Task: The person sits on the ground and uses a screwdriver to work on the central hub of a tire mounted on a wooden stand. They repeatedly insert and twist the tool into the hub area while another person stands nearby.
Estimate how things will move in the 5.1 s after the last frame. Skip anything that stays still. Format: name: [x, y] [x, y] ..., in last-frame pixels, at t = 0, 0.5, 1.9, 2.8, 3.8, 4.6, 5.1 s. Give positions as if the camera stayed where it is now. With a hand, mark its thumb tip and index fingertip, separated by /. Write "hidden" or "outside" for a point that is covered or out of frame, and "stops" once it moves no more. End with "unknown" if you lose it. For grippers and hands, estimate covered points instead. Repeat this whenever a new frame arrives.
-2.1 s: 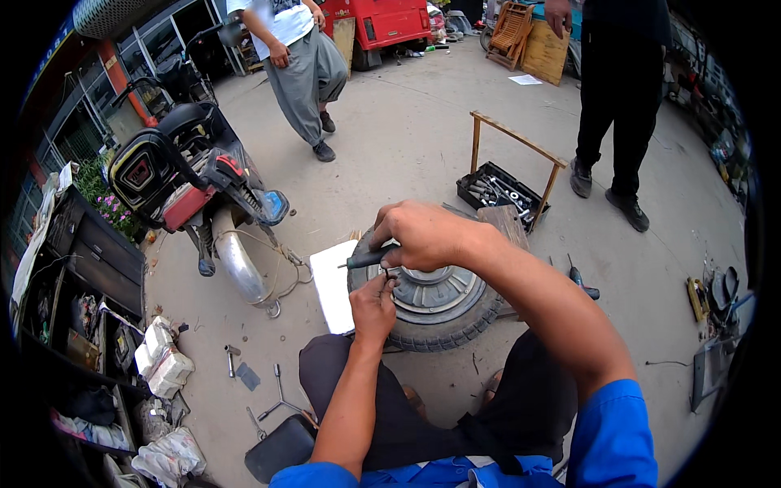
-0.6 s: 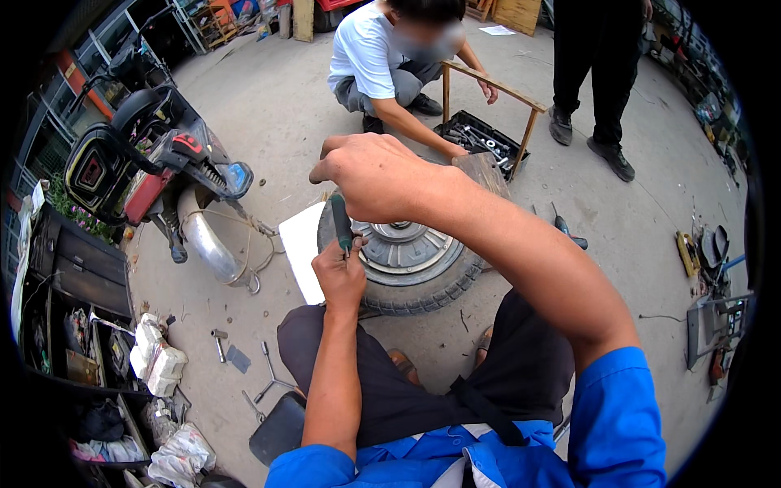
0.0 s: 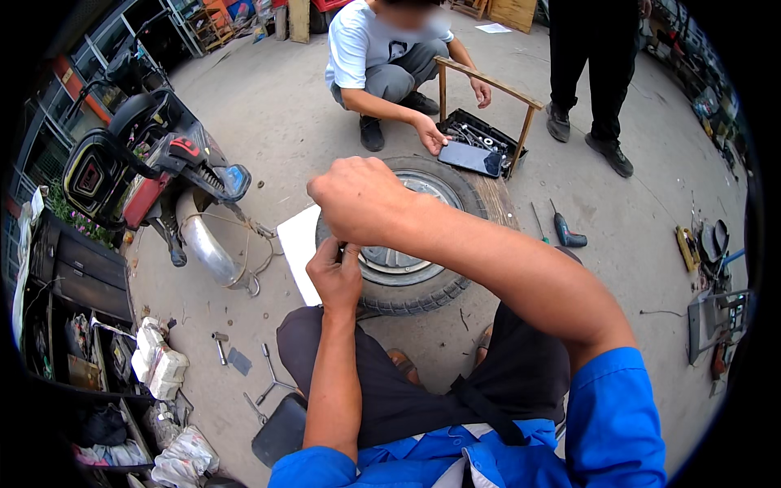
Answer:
green T-handle hex screwdriver: [340, 248] [324, 231] [329, 213] [385, 136] [385, 154] [380, 162] [388, 143]
small metal bolt: hidden hidden [323, 258] [324, 232] [325, 225] [323, 226] [335, 216]
left hand: [356, 237]/[352, 236] [350, 237]/[349, 233] [323, 245]/[322, 231] [323, 228]/[323, 213] [316, 208]/[326, 218] [315, 204]/[324, 214] [334, 214]/[339, 211]
right hand: [336, 205]/[339, 200] [347, 229]/[344, 217] [344, 205]/[334, 199] [386, 143]/[397, 136] [387, 162]/[400, 160] [383, 172]/[396, 167] [388, 154]/[400, 148]

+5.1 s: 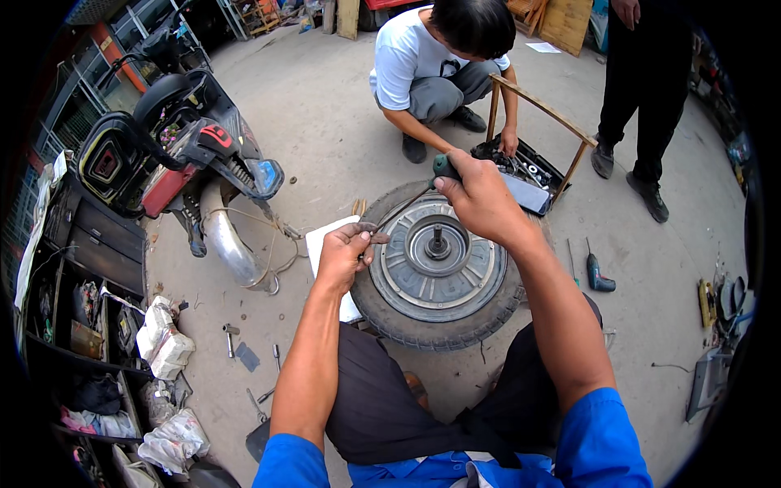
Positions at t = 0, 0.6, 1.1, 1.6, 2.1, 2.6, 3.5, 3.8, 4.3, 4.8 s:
green T-handle hex screwdriver: [439, 170] [371, 176] [349, 194] [350, 203] [363, 238] [372, 238] [343, 206] [335, 222] [338, 192] [327, 211]
small metal bolt: [370, 234] [380, 242] [381, 247] hidden hidden hidden hidden hidden hidden hidden
left hand: [368, 232]/[375, 229] [379, 243]/[380, 238] [380, 251]/[382, 243] [378, 254]/[381, 242] [385, 244]/[383, 235] [387, 241]/[383, 233] [385, 241]/[385, 235] [385, 245]/[385, 238] stops
right hand: [438, 182]/[451, 177] [382, 186]/[390, 174] [376, 207]/[370, 192] [372, 214]/[365, 202] [371, 209]/[370, 204] [381, 207]/[378, 201] [337, 204]/[372, 183] [339, 224]/[351, 214] [352, 201]/[364, 199] [350, 215]/[357, 209]

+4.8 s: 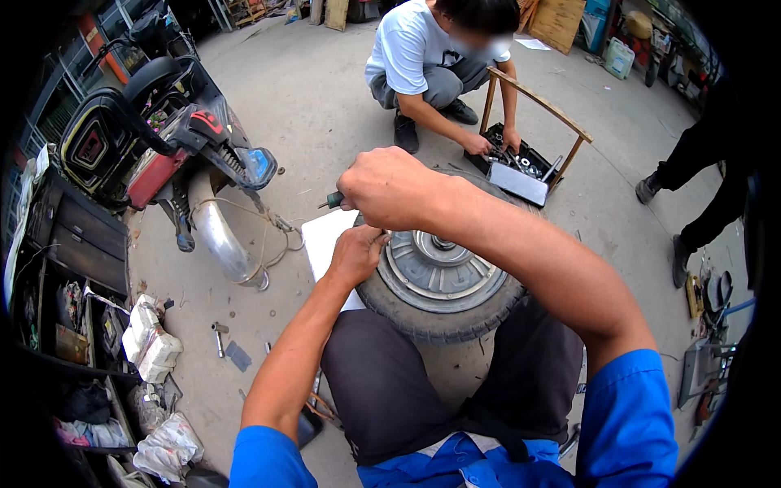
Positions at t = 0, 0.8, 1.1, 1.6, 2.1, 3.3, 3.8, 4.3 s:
green T-handle hex screwdriver: [336, 199] [385, 229] [385, 216] [385, 212] [373, 213] [375, 190] [385, 228] [366, 198]
right hand: [360, 204]/[367, 197] [368, 181]/[370, 179] [367, 193]/[395, 192] [369, 201]/[390, 183] [358, 205]/[367, 191] [371, 179]/[393, 174] [378, 187]/[376, 185] [366, 216]/[376, 195]

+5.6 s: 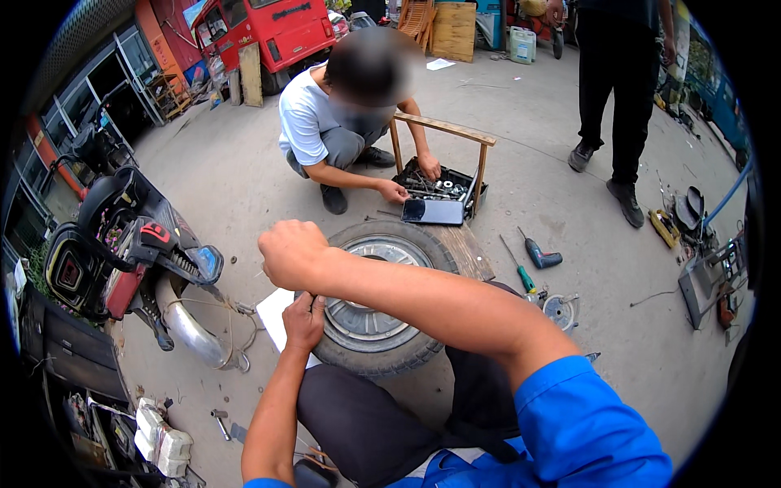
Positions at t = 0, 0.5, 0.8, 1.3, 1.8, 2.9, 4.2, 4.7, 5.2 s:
green T-handle hex screwdriver: [310, 296] [280, 292] [265, 281] [266, 251] [271, 271] [274, 276] [294, 280] [292, 274] [311, 291]
right hand: [280, 264]/[277, 260] [277, 282]/[291, 274] [270, 275]/[286, 260] [279, 259]/[280, 256] [278, 278]/[274, 270] [272, 268]/[297, 253] [283, 264]/[290, 254] [294, 297]/[290, 266] [285, 257]/[295, 255]

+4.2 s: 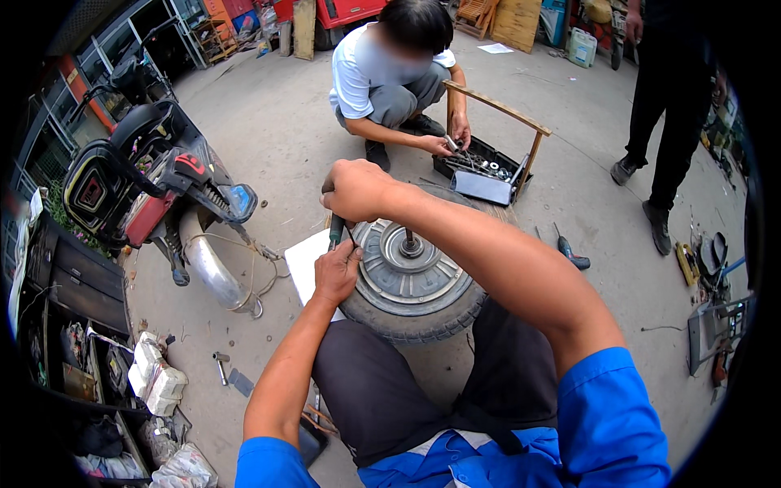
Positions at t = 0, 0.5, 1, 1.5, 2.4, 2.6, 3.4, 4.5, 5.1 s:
green T-handle hex screwdriver: [337, 227] [337, 220] [352, 241] [335, 206] [384, 156] [416, 152] [436, 156] [424, 159] [423, 164]
small metal bolt: hidden hidden hidden hidden [322, 235] [322, 225] [339, 228] [333, 221] [333, 217]
left hand: [359, 249]/[356, 250] [359, 248]/[357, 248] [358, 248]/[357, 249] [357, 247]/[354, 249] [329, 238]/[326, 229] [332, 238]/[327, 218] [342, 226]/[342, 215] [324, 212]/[329, 214] [331, 211]/[334, 215]
right hand: [329, 209]/[337, 200] [336, 244]/[335, 212] [332, 201]/[342, 202] [337, 223]/[353, 207] [374, 166]/[396, 170] [409, 153]/[417, 168] [435, 151]/[437, 172] [419, 162]/[424, 177] [418, 168]/[424, 185]

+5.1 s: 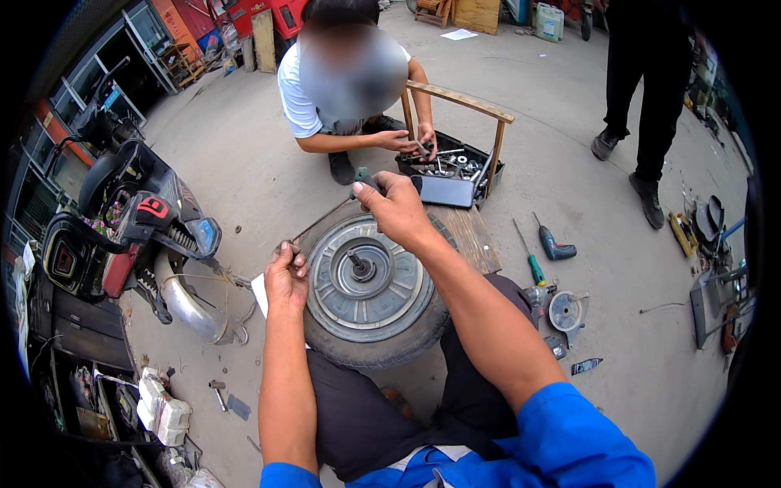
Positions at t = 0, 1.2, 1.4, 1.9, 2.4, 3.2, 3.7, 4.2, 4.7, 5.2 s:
green T-handle hex screwdriver: [362, 181] [352, 188] [363, 182] [371, 183] [356, 204] [419, 184] [461, 170] [466, 172] [453, 184] [463, 185]
chrome deep socket: [217, 384] [217, 384] [217, 384] [217, 384] [217, 384] [217, 384] [221, 389] [214, 383] [196, 302] [194, 185]
small metal bolt: [287, 245] hidden hidden hidden [254, 247] [349, 151] [413, 140] [410, 144] [386, 148] [357, 154]
left hand: [283, 240]/[288, 243] [281, 242]/[285, 245] [296, 241]/[297, 245] [299, 235]/[302, 232] [250, 244]/[265, 241] [207, 355]/[218, 360] [220, 385]/[208, 390] [220, 387]/[219, 390] [193, 313]/[195, 309] [188, 190]/[187, 192]
right hand: [356, 187]/[368, 203] [345, 192]/[362, 201] [356, 188]/[372, 199] [372, 172]/[379, 193] [365, 193]/[370, 209] [434, 171]/[422, 195] [473, 159]/[460, 180] [476, 162]/[465, 182] [466, 168]/[458, 187] [477, 176]/[472, 195]

